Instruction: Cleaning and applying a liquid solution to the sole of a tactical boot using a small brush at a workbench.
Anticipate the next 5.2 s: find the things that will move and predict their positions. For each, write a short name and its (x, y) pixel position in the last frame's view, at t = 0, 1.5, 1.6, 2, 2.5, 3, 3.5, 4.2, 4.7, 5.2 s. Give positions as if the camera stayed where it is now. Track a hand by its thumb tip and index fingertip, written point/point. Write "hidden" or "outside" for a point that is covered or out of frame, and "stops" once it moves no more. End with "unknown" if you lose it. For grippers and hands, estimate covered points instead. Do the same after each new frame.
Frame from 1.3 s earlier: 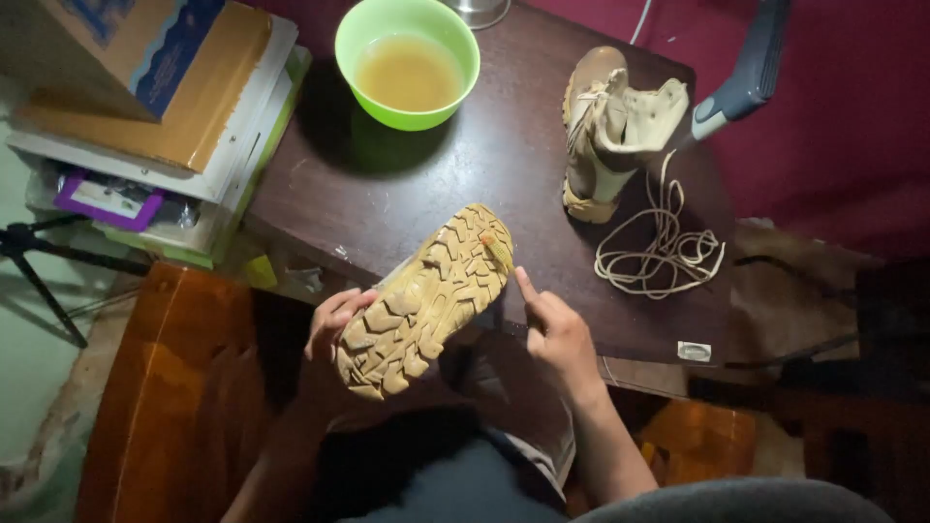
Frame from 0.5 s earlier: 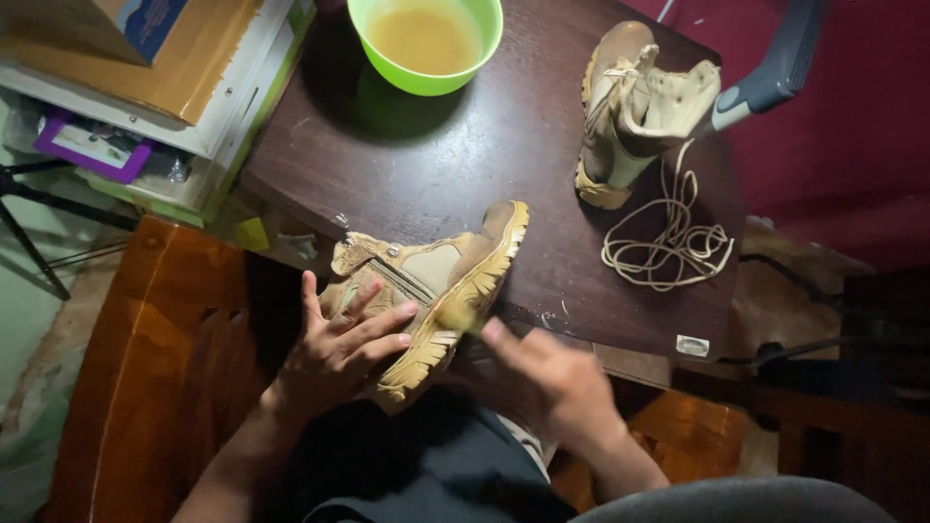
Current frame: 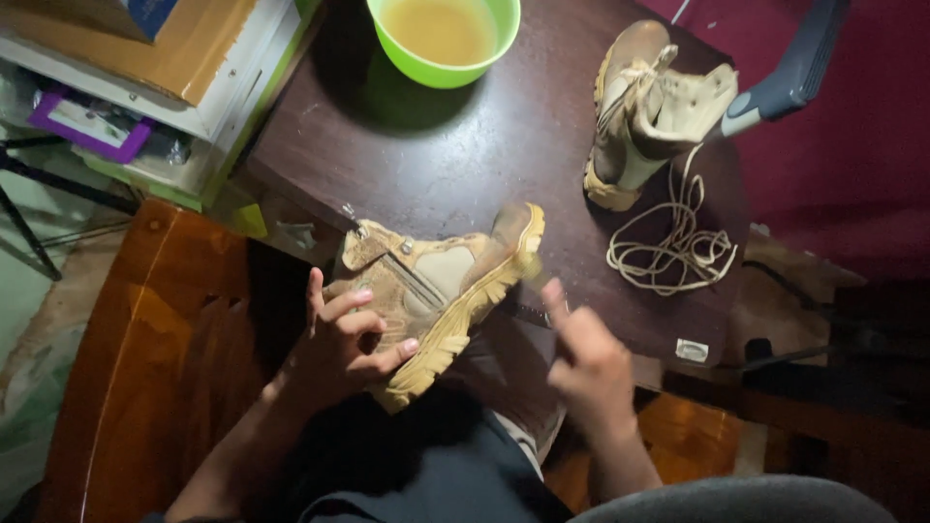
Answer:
yellow toothbrush with orange tip: (542, 280) (575, 243) (565, 274) (566, 236) (596, 233) (546, 218) (545, 194) (540, 253) (535, 187) (548, 226)
left hand: (387, 326)/(415, 346) (392, 356)/(403, 360) (394, 355)/(403, 359) (392, 360)/(400, 358) (435, 366)/(438, 364) (444, 367)/(446, 366) (432, 360)/(437, 357) (430, 360)/(433, 358) stops
right hand: (574, 361)/(549, 286) (619, 296)/(582, 245) (619, 309)/(575, 262) (606, 275)/(576, 234) (620, 307)/(604, 237) (585, 302)/(556, 222) (572, 282)/(555, 202) (585, 329)/(549, 259) (570, 247)/(543, 193) (597, 309)/(561, 237)

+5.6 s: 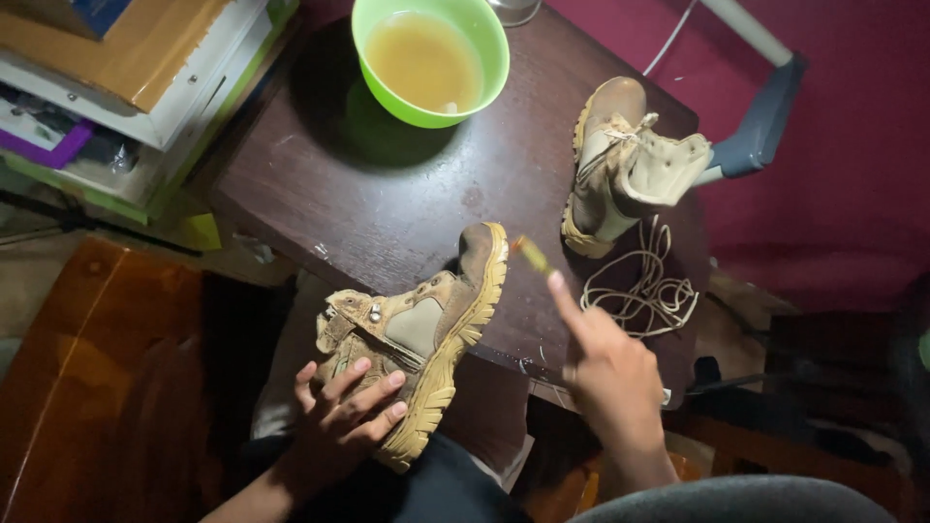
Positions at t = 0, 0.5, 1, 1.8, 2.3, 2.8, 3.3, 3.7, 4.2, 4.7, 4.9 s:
tan tactical boot: (411, 340) (408, 331) (413, 334) (414, 327) (408, 327) (414, 327) (423, 336) (418, 325) (384, 310) (392, 315) (412, 309)
yellow toothbrush with orange tip: (543, 266) (542, 243) (534, 268) (537, 253) (518, 323) (454, 348) (526, 313) (497, 334) (538, 295) (491, 294) (474, 300)
left hand: (389, 416)/(399, 411) (380, 411)/(388, 399) (384, 412)/(394, 404) (380, 406)/(396, 400) (400, 419)/(380, 389) (406, 408)/(372, 369) (415, 411)/(368, 364) (401, 400)/(359, 349) (370, 382)/(336, 329) (365, 361)/(343, 324) (400, 370)/(376, 358)
right hand: (581, 362)/(556, 276) (587, 320)/(556, 254) (586, 333)/(545, 277) (576, 353)/(546, 263) (544, 431)/(531, 336) (485, 396)/(468, 361) (550, 390)/(535, 325) (525, 413)/(512, 345) (553, 362)/(547, 307) (520, 356)/(503, 305) (510, 366)/(485, 308)

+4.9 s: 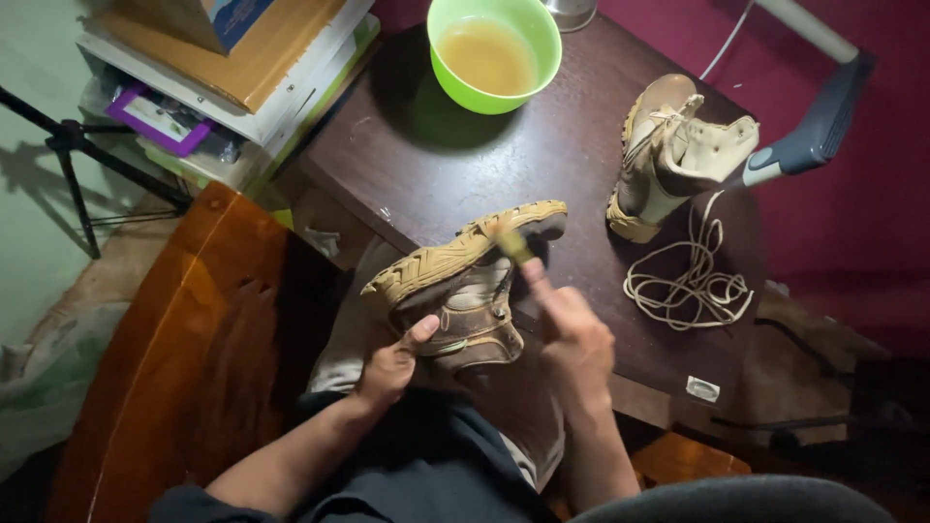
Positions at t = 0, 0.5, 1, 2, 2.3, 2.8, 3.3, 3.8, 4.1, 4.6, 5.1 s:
tan tactical boot: (464, 280) (479, 262) (522, 238) (595, 145) (609, 116) (599, 122) (599, 122) (599, 122) (599, 122) (599, 122) (637, 128)
tan tactical boot: (670, 155) (670, 155) (670, 155) (670, 155) (670, 155) (670, 155) (652, 229) (447, 279) (441, 281) (440, 281) (420, 287)
yellow toothbrush with orange tip: (522, 257) (625, 257) (627, 241) (830, 289) (825, 325) (820, 323) (815, 325) (764, 317) (734, 307) (659, 154) (688, 135)
left hand: (450, 326)/(429, 319) (445, 303)/(444, 319) (465, 282)/(525, 318) (599, 209)/(584, 156) (613, 176)/(594, 126) (703, 243)/(734, 177) (672, 274)/(641, 268) (423, 357)/(398, 343) (417, 348)/(371, 332) (429, 354)/(372, 307) (378, 327)/(322, 304)
right hand: (553, 323)/(531, 263) (612, 305)/(645, 249) (574, 295)/(644, 258) (805, 328)/(851, 305) (799, 357)/(841, 341) (798, 354)/(834, 338) (790, 355)/(831, 338) (740, 350)/(785, 332) (712, 337)/(754, 317) (588, 190)/(687, 130) (642, 172)/(668, 165)

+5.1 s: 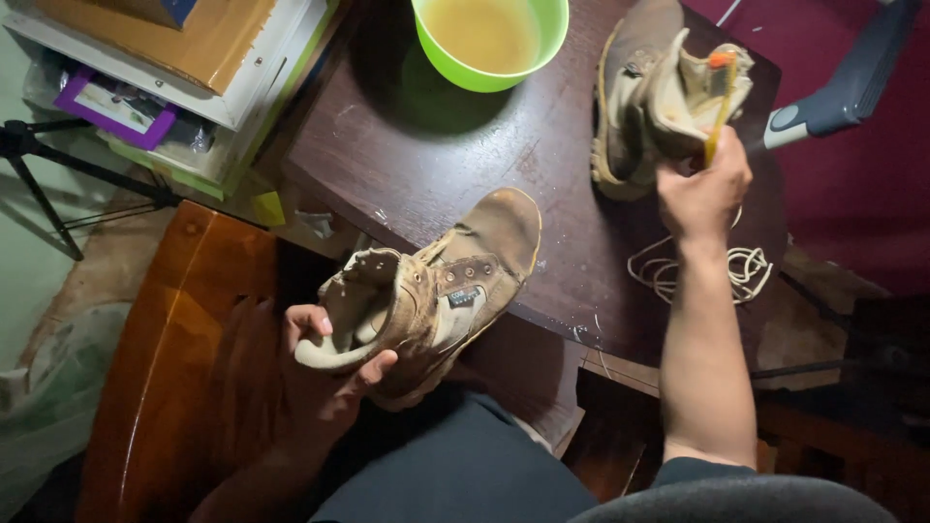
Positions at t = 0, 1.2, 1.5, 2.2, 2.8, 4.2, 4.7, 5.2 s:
tan tactical boot: (658, 99) (711, 113) stops
tan tactical boot: (427, 298) (445, 296) (439, 288) (455, 282) (456, 261) stops
yellow toothbrush with orange tip: (719, 109) (622, 260) (680, 262) (579, 244) (495, 325) (518, 34) (528, 26) (531, 39)
left hand: (388, 357)/(324, 336) (406, 363)/(339, 351) (391, 327)/(335, 318) (380, 269)/(357, 278) (386, 252)/(389, 246) (389, 246)/(359, 230) stops
right hand: (664, 151)/(695, 144) (580, 262)/(573, 261) (631, 285)/(675, 258) (591, 306)/(593, 256) (543, 354)/(512, 327) (552, 41)/(559, 38) (566, 44)/(566, 40) (569, 48)/(564, 43)

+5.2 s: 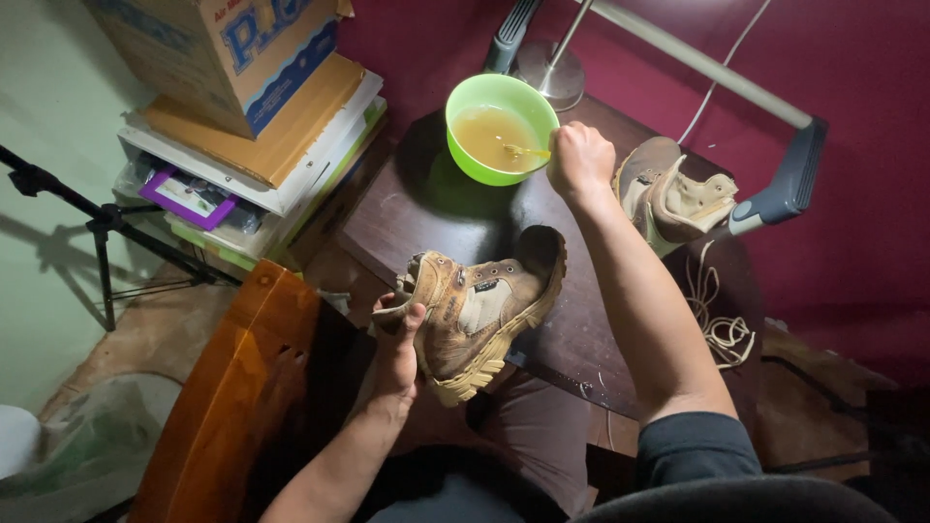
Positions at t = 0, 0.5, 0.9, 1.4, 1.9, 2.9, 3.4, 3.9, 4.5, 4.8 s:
tan tactical boot: (477, 311) (475, 307) (484, 304) (491, 304) (495, 305) (506, 296) (520, 271) stops
yellow toothbrush with orange tip: (533, 151) (538, 144) (541, 142) (551, 132) (556, 116) (582, 148) (569, 311) (595, 291) (615, 274) (556, 334)
left hand: (420, 303)/(393, 294) (425, 306)/(397, 287) (439, 298)/(397, 278) (445, 299)/(400, 282) (443, 302)/(400, 280) (467, 288)/(433, 268) (482, 263)/(453, 245) (489, 271)/(454, 243) (482, 272)/(447, 247) (485, 274)/(446, 246)
right hand: (562, 157)/(559, 154) (564, 164)/(561, 147) (560, 165)/(555, 170) (572, 162)/(564, 168) (575, 157)/(568, 144) (592, 191)/(593, 156) (591, 355)/(581, 316) (625, 339)/(611, 299) (637, 329)/(629, 283) (594, 372)/(569, 335)

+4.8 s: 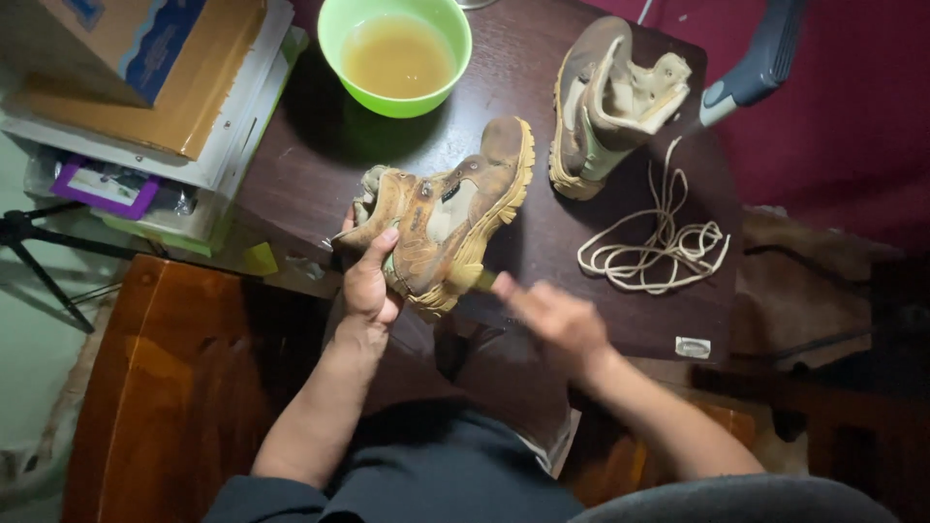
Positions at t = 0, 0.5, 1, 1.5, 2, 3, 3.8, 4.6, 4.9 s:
tan tactical boot: (439, 216) (412, 254) (372, 290) (365, 289) (363, 291) (407, 245) (446, 206) (397, 264) (387, 257)
yellow toothbrush with orange tip: (488, 282) (501, 246) (492, 212) (484, 208) (488, 204) (459, 322) (483, 307) (493, 258) (485, 226)
left hand: (399, 227)/(356, 200) (367, 263)/(330, 237) (324, 301)/(292, 269) (331, 291)/(294, 257) (325, 297)/(292, 262) (356, 265)/(351, 255) (418, 224)/(348, 200) (348, 289)/(308, 276) (332, 276)/(311, 261)
right hand: (537, 316)/(500, 282) (545, 285)/(519, 250) (539, 255)/(511, 219) (524, 248)/(501, 219) (529, 245)/(504, 214) (511, 354)/(476, 322) (520, 341)/(502, 314) (530, 293)/(508, 263) (529, 261)/(501, 232)

